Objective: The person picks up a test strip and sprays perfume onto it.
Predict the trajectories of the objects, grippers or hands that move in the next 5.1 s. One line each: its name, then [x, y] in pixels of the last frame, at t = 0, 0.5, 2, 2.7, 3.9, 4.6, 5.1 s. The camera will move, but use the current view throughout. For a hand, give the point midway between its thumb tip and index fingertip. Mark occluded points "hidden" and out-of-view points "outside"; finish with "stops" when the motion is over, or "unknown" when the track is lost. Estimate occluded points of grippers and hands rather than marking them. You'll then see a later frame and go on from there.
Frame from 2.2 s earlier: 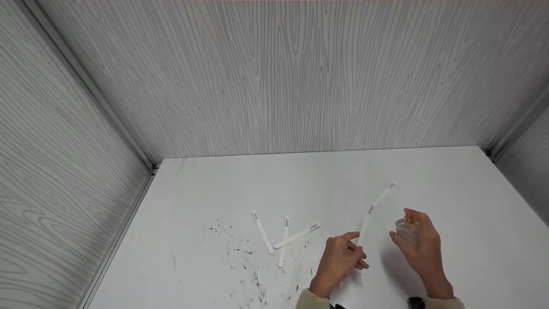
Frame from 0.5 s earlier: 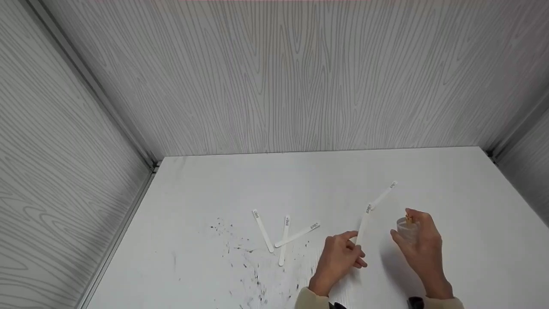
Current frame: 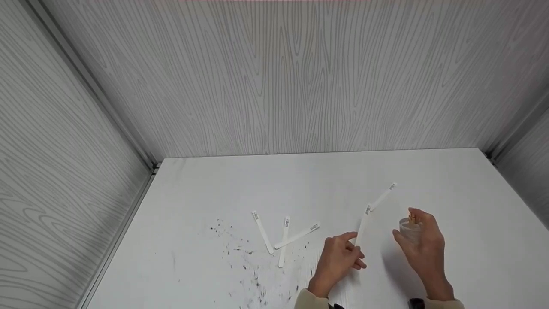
glass perfume bottle: [410, 228] [411, 229] [412, 229] [416, 228] [418, 228] stops
white paper test strip: [362, 227] [362, 227] [359, 225] [357, 203] [360, 189] [363, 186] [365, 187]
left hand: [355, 236] [354, 236] [352, 234] [349, 217] [351, 201] [353, 197] [353, 194]

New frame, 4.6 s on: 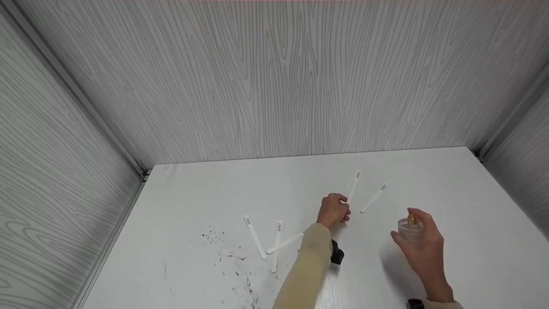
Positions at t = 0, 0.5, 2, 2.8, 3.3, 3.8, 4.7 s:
left hand: [344, 199] [345, 196] [327, 206] [301, 214] [287, 221] [275, 225] [272, 230]

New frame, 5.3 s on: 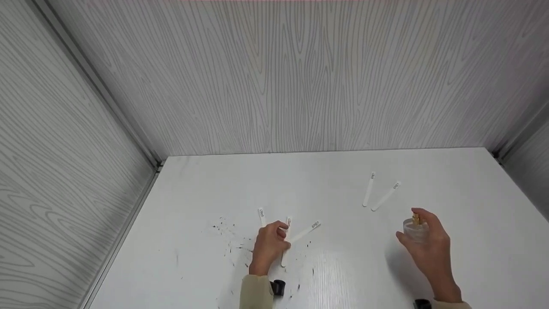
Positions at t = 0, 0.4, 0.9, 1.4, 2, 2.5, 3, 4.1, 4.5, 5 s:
glass perfume bottle: [415, 228] [415, 229] [414, 229] [413, 229] [408, 230] [404, 231] stops
white paper test strip: [298, 236] [300, 237] [304, 234] [307, 221] [328, 223] [341, 222] [350, 224] stops
white paper test strip: [287, 240] [286, 241] [291, 223] [282, 236] stops
left hand: [285, 232] [283, 235] [285, 235] [302, 230] [322, 232] [335, 234] [341, 236] [348, 237] stops
right hand: [402, 216] [401, 217] [400, 217] [400, 217] [395, 218] stops

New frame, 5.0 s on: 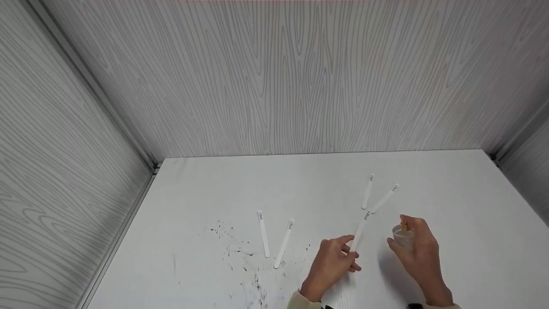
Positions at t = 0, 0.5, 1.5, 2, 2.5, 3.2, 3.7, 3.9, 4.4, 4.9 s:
white paper test strip: [359, 233] [360, 233] [358, 232] [359, 232] [359, 231] [359, 232] [360, 233] [361, 233] [359, 233] [351, 221]
left hand: [351, 240] [352, 241] [350, 240] [351, 240] [349, 239] [350, 239] [351, 240] [351, 240] [349, 239] [342, 229]
right hand: [392, 223] [393, 223] [398, 222] [399, 220] [397, 221] [398, 221] [398, 222] [398, 222] [401, 221] [403, 220]

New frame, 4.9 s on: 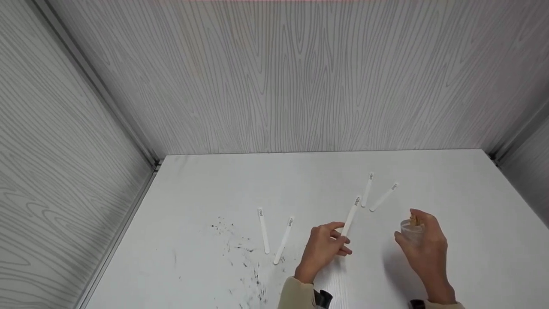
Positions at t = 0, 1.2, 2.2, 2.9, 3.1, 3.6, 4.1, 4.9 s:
white paper test strip: [350, 218] [352, 193] stops
left hand: [342, 226] [345, 206] [348, 199] [347, 199] [347, 200] [346, 194] [347, 196] [341, 199]

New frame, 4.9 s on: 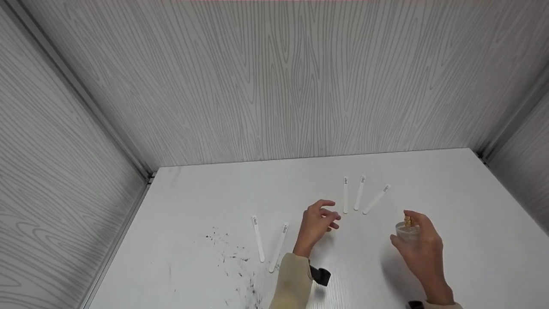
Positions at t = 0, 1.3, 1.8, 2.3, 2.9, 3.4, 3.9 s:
left hand: [333, 204] [310, 218] [291, 223] [274, 226] [269, 231] [273, 236] [273, 239]

